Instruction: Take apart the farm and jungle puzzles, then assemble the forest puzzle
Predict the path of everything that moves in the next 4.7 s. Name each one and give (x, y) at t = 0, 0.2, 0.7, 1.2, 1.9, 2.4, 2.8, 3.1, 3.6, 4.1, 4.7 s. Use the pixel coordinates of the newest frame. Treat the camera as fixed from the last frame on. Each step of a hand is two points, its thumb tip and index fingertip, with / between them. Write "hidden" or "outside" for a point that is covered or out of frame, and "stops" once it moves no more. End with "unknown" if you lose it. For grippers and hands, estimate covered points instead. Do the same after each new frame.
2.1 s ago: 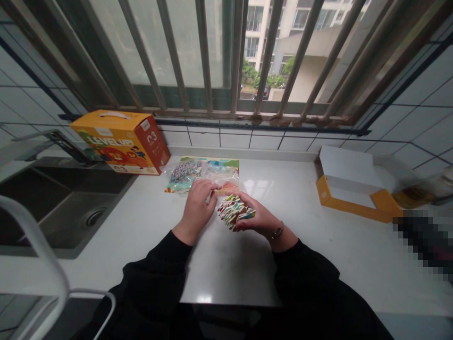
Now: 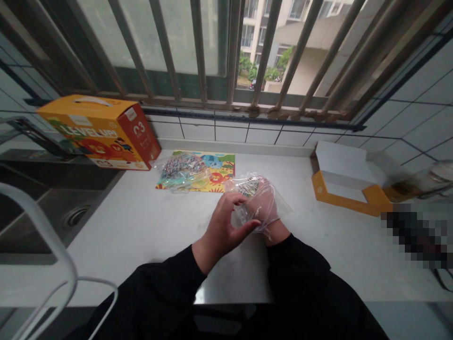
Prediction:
stack of farm puzzle pieces: (248, 189) (247, 188) (254, 189) (258, 193) (265, 165) (268, 167) (268, 167) (268, 167) hidden hidden hidden
clear plastic bag: (260, 198) (258, 196) (255, 197) (255, 203) (264, 171) (268, 172) (268, 172) (268, 172) hidden hidden hidden
clear bag of bluish puzzle pieces: (184, 169) (184, 169) (184, 169) (184, 169) (180, 169) (222, 183) (224, 184) (222, 187) (258, 167) (262, 169) (284, 171)
colorful jungle animal puzzle: (199, 172) (199, 172) (199, 172) (199, 172) (199, 172) (199, 172) (199, 172) (199, 172) (196, 170) (199, 172) (211, 180)
left hand: (259, 224)/(248, 203) (259, 220)/(259, 206) (247, 211)/(247, 196) (240, 202)/(240, 195) (191, 183)/(194, 178) (235, 214)/(239, 210) (232, 213)/(247, 213) (237, 218)/(245, 217) (221, 189)/(222, 180) (197, 183)/(192, 174) (213, 192)/(206, 184)
right hand: (240, 194)/(248, 178) (244, 192)/(249, 179) (246, 219)/(251, 192) (250, 232)/(248, 216) (246, 182)/(262, 166) (236, 190)/(242, 180) (236, 191)/(241, 186) (233, 192)/(229, 183) (258, 178)/(258, 171) (260, 177)/(275, 164) (263, 183)/(265, 176)

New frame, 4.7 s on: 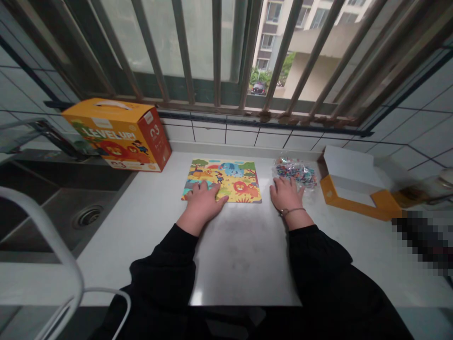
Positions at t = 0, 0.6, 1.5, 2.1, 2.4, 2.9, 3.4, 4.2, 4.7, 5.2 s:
colorful jungle animal puzzle: (223, 181) (230, 187) (234, 196) (237, 199) (237, 200) (236, 201) (235, 200) (235, 194) (238, 199) (238, 202)
left hand: (224, 194)/(217, 185) (198, 181)/(195, 183) (202, 183)/(197, 177) (203, 184)/(199, 180) (205, 187)/(202, 181) (210, 187)/(207, 183) unknown
right hand: (273, 186)/(274, 178) (268, 181)/(268, 182) (267, 184)/(267, 190) (265, 183)/(268, 188) (264, 183)/(265, 185) (257, 190)/(260, 185) (259, 188)/(261, 179) (270, 183)/(270, 174) (267, 178)/(266, 178) (261, 185)/(264, 180)

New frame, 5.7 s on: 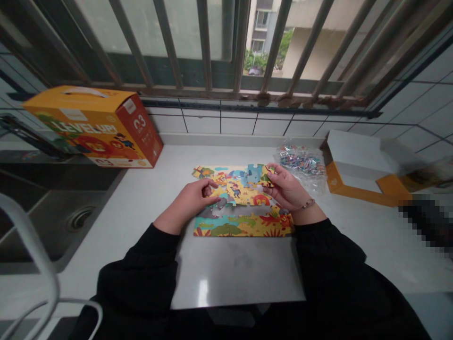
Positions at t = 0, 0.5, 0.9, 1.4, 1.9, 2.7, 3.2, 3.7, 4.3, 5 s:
colorful jungle animal puzzle: (239, 199) (239, 201) (241, 202) (241, 202) (240, 202) (238, 206) (237, 209) (232, 219) stops
stack of jungle pieces with green top: hidden hidden hidden hidden hidden hidden hidden (239, 181) (244, 190) (242, 187)
left hand: (219, 199)/(216, 189) (208, 183)/(205, 173) (212, 183)/(210, 176) (202, 177)/(200, 175) (195, 178)/(192, 175) (204, 175)/(204, 176) (206, 173)/(204, 176) (210, 176)/(209, 175) (220, 183)/(225, 175) (222, 186)/(226, 176)
right hand: (265, 175)/(267, 170) (260, 180)/(261, 179) (265, 179)/(268, 173) (266, 180)/(270, 172) (262, 179)/(262, 176) (261, 174)/(267, 171) (256, 175)/(262, 176) (254, 182)/(249, 180) (250, 184)/(251, 184) (248, 185)/(250, 179)

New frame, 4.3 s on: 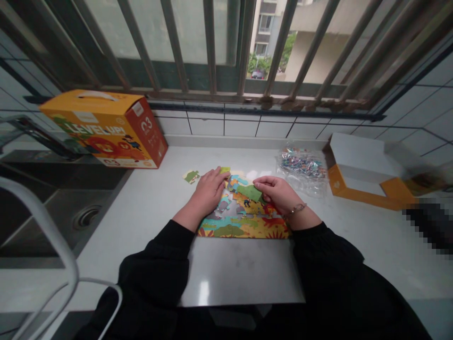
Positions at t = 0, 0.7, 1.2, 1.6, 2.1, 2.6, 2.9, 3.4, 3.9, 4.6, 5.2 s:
stack of jungle pieces with green top: (247, 191) (245, 188) (240, 187) (239, 187) (242, 183) (240, 189) (239, 190) (241, 190) (240, 191) (243, 189) (243, 189)
green and turquoise puzzle piece: (224, 171) (220, 170) (214, 164) (213, 163) (216, 165) (216, 165) (216, 165) (216, 165) (216, 165) (218, 166) (207, 170)
left hand: (223, 184)/(228, 176) (225, 187)/(229, 177) (215, 178)/(216, 168) (220, 178)/(220, 167) (229, 191)/(230, 181) (236, 194)/(236, 185) (233, 196)/(239, 182) (214, 178)/(212, 168) (203, 180)/(197, 172) (224, 178)/(223, 168) (207, 175)/(199, 168)
right hand: (253, 185)/(254, 186) (251, 186)/(253, 181) (238, 194)/(241, 178) (239, 195)/(234, 178) (243, 192)/(241, 172) (239, 196)/(236, 177) (242, 196)/(240, 184) (243, 194)/(241, 189) (242, 195)/(241, 190) (243, 195)/(242, 184) (243, 195)/(242, 184)

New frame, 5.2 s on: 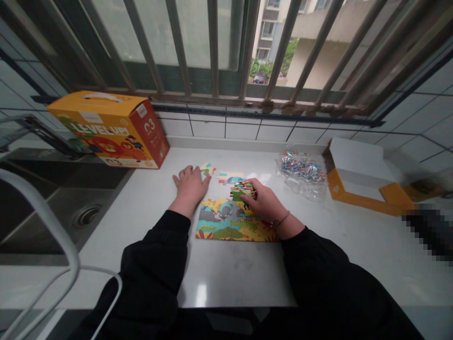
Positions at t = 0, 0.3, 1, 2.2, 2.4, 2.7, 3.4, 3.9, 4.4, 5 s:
stack of jungle pieces with green top: (243, 191) (243, 191) (242, 193) (243, 192) (243, 191) (244, 189) (249, 185) (248, 187) (251, 185) (251, 184)
left hand: (208, 176)/(200, 169) (208, 175)/(204, 169) (209, 176)/(204, 168) (227, 189)/(224, 180) (227, 189)/(225, 179) (229, 187)/(231, 181) (230, 185)/(229, 180) (233, 191)/(234, 184) (231, 184)/(228, 181) (227, 180)/(222, 177)
right hand: (243, 196)/(242, 186) (243, 197)/(242, 186) (243, 197)/(242, 187) (240, 196)/(241, 191) (241, 196)/(242, 189) (242, 194)/(244, 187) (248, 187)/(250, 180) (248, 188)/(246, 181) (249, 186)/(248, 179) (251, 184)/(250, 178)

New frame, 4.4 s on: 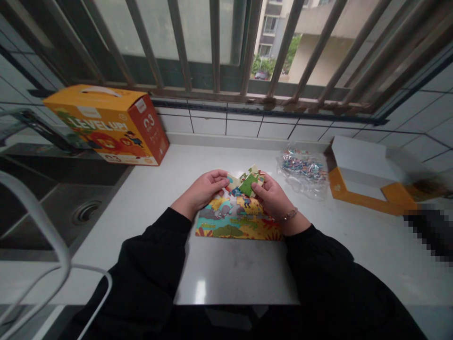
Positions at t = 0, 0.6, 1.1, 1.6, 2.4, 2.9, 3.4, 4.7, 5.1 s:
colorful jungle animal puzzle: (237, 218) (237, 218) (237, 218) (237, 218) (236, 223) (237, 225) (237, 228) (254, 202) (255, 204)
stack of jungle pieces with green top: (251, 183) (252, 182) (245, 184) (239, 189) (240, 196) (240, 197) (241, 196) (260, 176) (259, 178)
left hand: (232, 182)/(228, 179) (227, 178)/(222, 175) (231, 180)/(228, 177) (236, 197)/(238, 187) (223, 207)/(222, 201) (227, 195)/(226, 189) (210, 220)/(210, 206) (236, 196)/(239, 182) (238, 189)/(237, 192)
right hand: (250, 184)/(249, 177) (252, 182)/(251, 176) (243, 190)/(247, 181) (242, 196)/(239, 187) (239, 200)/(238, 192) (237, 202)/(239, 193) (239, 199)/(242, 190) (262, 176)/(258, 171) (262, 178)/(258, 170)

